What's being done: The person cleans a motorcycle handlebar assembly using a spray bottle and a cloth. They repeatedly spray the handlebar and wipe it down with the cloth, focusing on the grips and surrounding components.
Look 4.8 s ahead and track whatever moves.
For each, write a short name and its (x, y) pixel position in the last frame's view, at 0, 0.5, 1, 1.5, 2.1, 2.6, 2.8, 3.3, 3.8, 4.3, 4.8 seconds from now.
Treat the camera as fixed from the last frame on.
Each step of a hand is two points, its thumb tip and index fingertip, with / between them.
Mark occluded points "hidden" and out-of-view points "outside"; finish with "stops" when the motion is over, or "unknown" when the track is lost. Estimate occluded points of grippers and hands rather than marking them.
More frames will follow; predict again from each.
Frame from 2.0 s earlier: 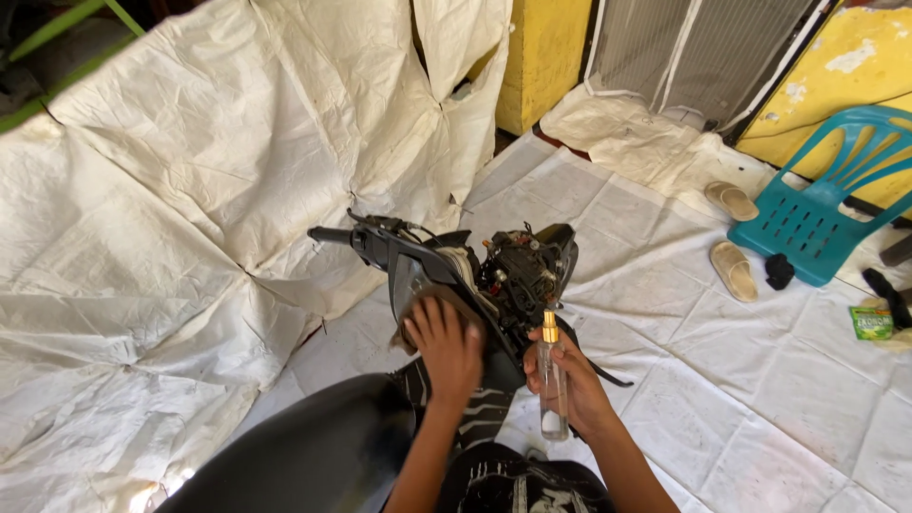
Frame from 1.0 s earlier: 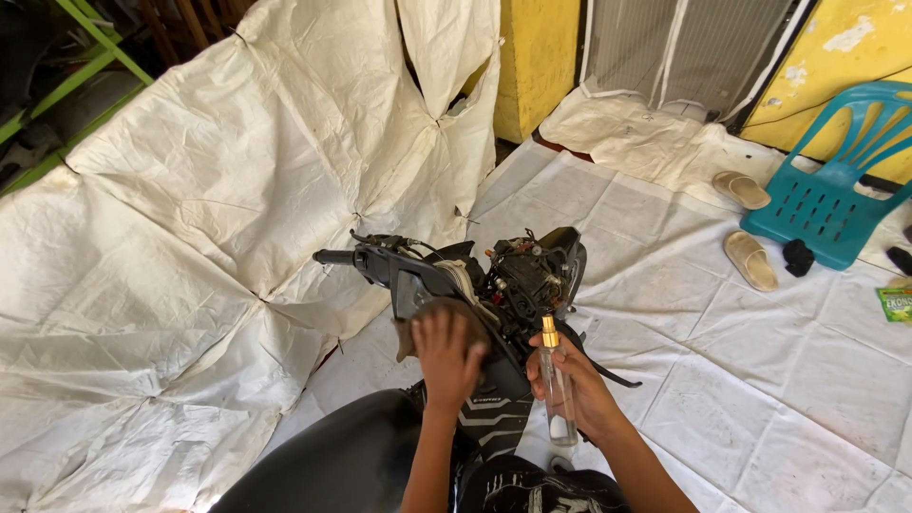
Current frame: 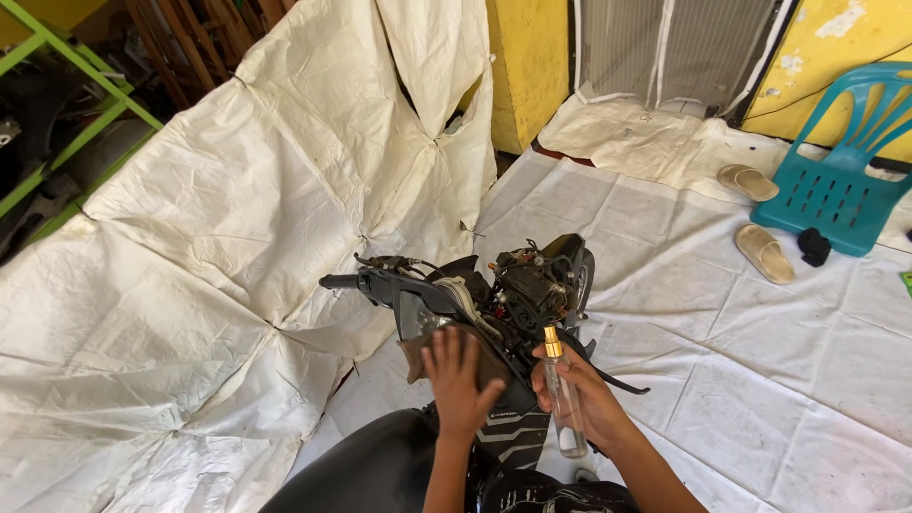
clear spray bottle with gold nozzle: (564, 395) (565, 394) (565, 394) (565, 391) (578, 394) (578, 386) (577, 383) (581, 386) (580, 388) (574, 392) (574, 393)
brown cleaning cloth: (450, 356) (454, 353) (465, 374) (461, 365) (456, 354) (460, 348) (452, 334) (443, 335) (434, 339) (442, 330) (433, 332)
left hand: (504, 383)/(471, 331) (510, 379)/(470, 327) (524, 412)/(489, 348) (514, 388)/(469, 332) (493, 368)/(466, 325) (513, 366)/(478, 315) (480, 350)/(455, 302) (485, 347)/(455, 302) (477, 351)/(465, 307) (451, 320)/(424, 288) (481, 352)/(462, 307)
right hand: (558, 366)/(535, 352) (559, 364)/(536, 353) (561, 364)/(538, 351) (560, 361)/(538, 349) (578, 362)/(553, 350) (580, 357)/(564, 342) (579, 357)/(564, 339) (583, 360)/(576, 341) (582, 363)/(575, 343) (575, 370)/(567, 347) (575, 371)/(567, 349)

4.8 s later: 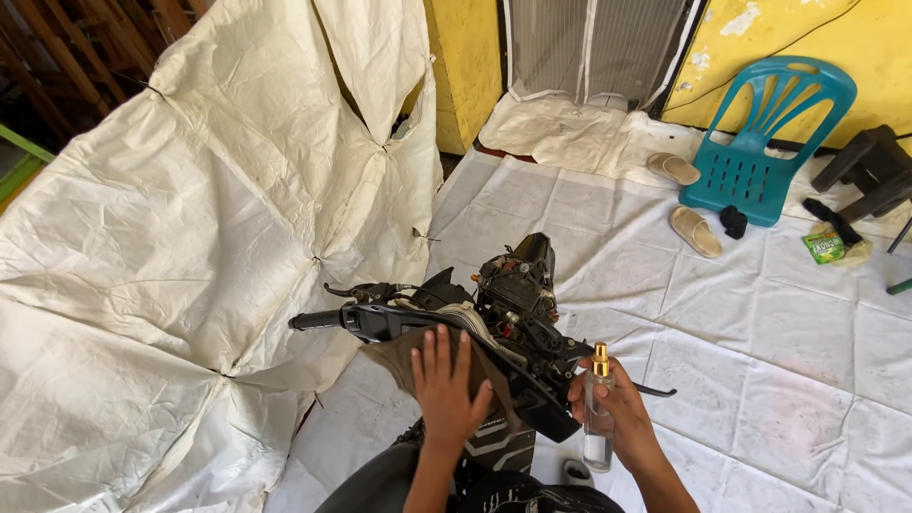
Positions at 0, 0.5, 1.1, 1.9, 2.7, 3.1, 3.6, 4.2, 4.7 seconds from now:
brown cleaning cloth: (435, 366) (447, 366) (452, 364) (452, 374) (449, 376) (453, 377) (446, 373) (448, 378) (462, 374)
left hand: (490, 380)/(464, 334) (465, 366)/(432, 324) (468, 356)/(437, 317) (462, 363)/(439, 324) (501, 392)/(491, 351) (507, 391)/(501, 352) (443, 353)/(423, 320) (490, 385)/(485, 343) (459, 363)/(434, 319)

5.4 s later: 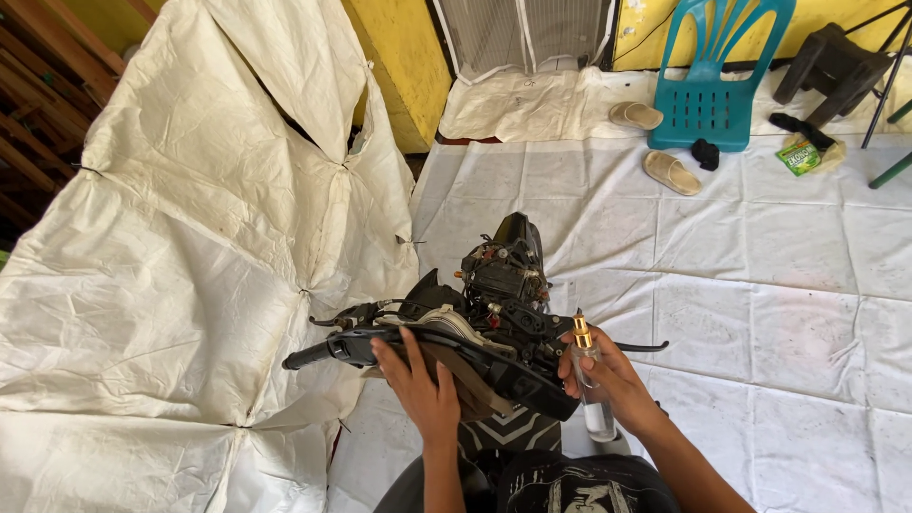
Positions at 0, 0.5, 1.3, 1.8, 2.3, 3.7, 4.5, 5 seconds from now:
clear spray bottle with gold nozzle: (593, 382) (590, 382) (593, 380) (591, 379) (593, 379) (636, 368) (627, 361) (623, 353)
left hand: (439, 362)/(404, 331) (482, 378)/(453, 356) (488, 383)/(461, 344) (451, 365)/(412, 332) (465, 375)/(430, 346) (488, 395)/(452, 355) (431, 359)/(385, 337) (408, 352)/(367, 343)
right hand: (582, 357)/(562, 339) (580, 357)/(561, 341) (582, 354)/(562, 336) (583, 354)/(561, 337) (585, 357)/(564, 338) (639, 331)/(612, 319) (631, 331)/(607, 312) (628, 323)/(606, 303)

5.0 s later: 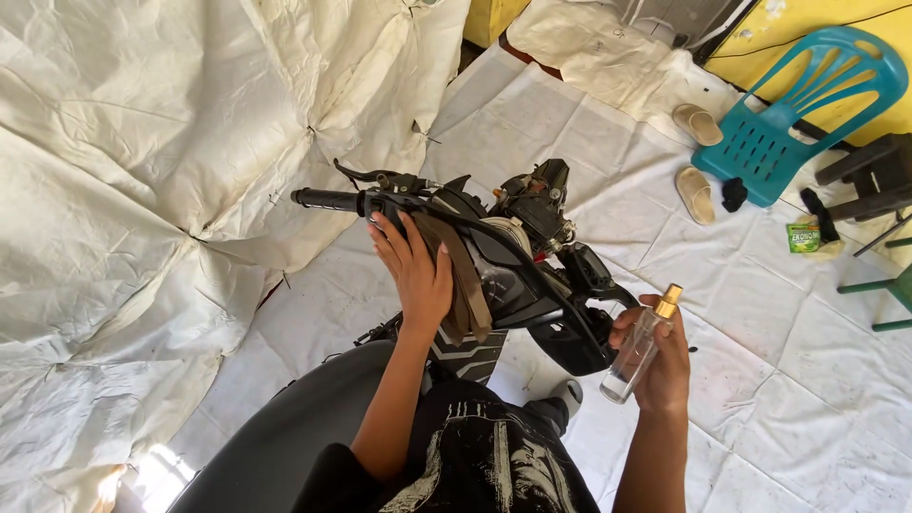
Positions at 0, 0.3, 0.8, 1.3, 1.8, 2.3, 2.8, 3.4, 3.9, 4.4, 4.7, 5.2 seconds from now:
clear spray bottle with gold nozzle: (640, 346) (640, 346) (639, 346) (640, 343) (638, 345) (633, 352) (630, 363) stops
brown cleaning cloth: (446, 274) (454, 282) (450, 269) (431, 248) (439, 254) (444, 263) (430, 267) (445, 283) (460, 279) (482, 297) (481, 299) (460, 288)
left hand: (438, 244)/(403, 213) (448, 259)/(415, 224) (438, 249)/(411, 214) (426, 218)/(386, 187) (446, 228)/(406, 189) (437, 240)/(406, 198) (410, 235)/(373, 212) (439, 264)/(421, 221) (464, 273)/(447, 227) (521, 322)/(523, 277) (508, 314)/(505, 269) (473, 290)/(464, 244)
right hand: (666, 325)/(647, 297) (667, 322)/(646, 296) (665, 326)/(648, 298) (665, 325)/(646, 296) (664, 325)/(646, 296) (653, 332)/(634, 304) (646, 342)/(628, 314) stops

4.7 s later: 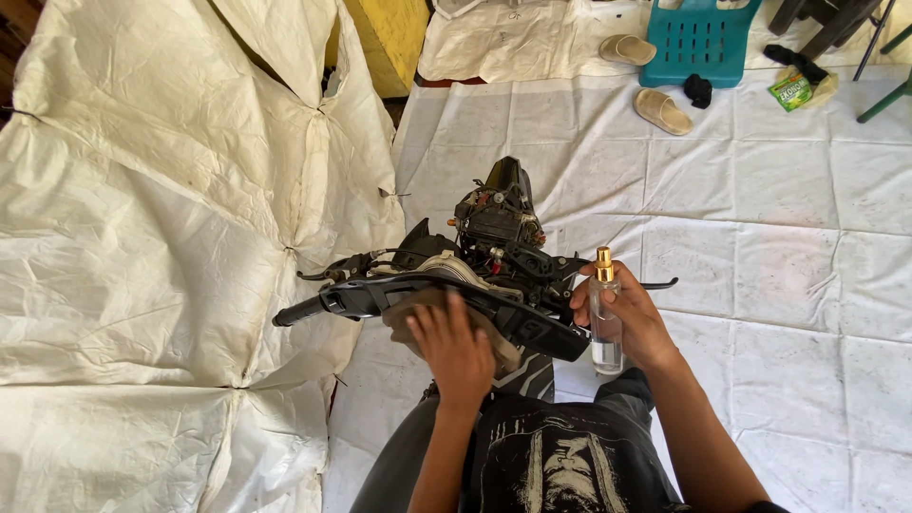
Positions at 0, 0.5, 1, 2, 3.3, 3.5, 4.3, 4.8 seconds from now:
brown cleaning cloth: (449, 326) (427, 327) (448, 328) (435, 328) (435, 323) (448, 333) (450, 335) (449, 323)
left hand: (481, 325)/(454, 290) (439, 322)/(411, 287) (463, 318)/(428, 285) (444, 326)/(407, 290) (440, 321)/(401, 287) (486, 344)/(456, 305) (506, 345)/(489, 313) (480, 326)/(448, 295)

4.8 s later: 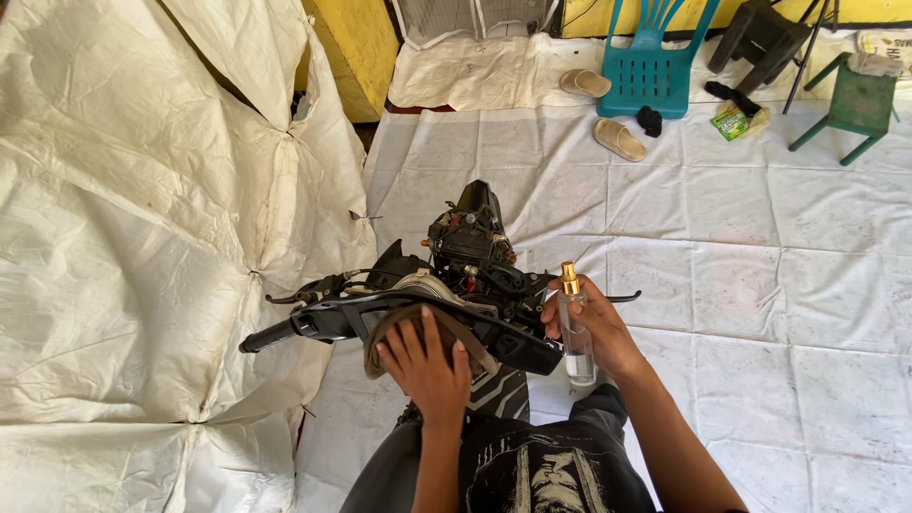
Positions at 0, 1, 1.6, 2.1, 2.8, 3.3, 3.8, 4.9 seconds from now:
left hand: (459, 341)/(427, 311) (419, 336)/(385, 311) (421, 340)/(395, 312) (409, 345)/(381, 311) (419, 344)/(384, 311) (462, 356)/(439, 320) (426, 341)/(398, 307) (448, 351)/(415, 313)

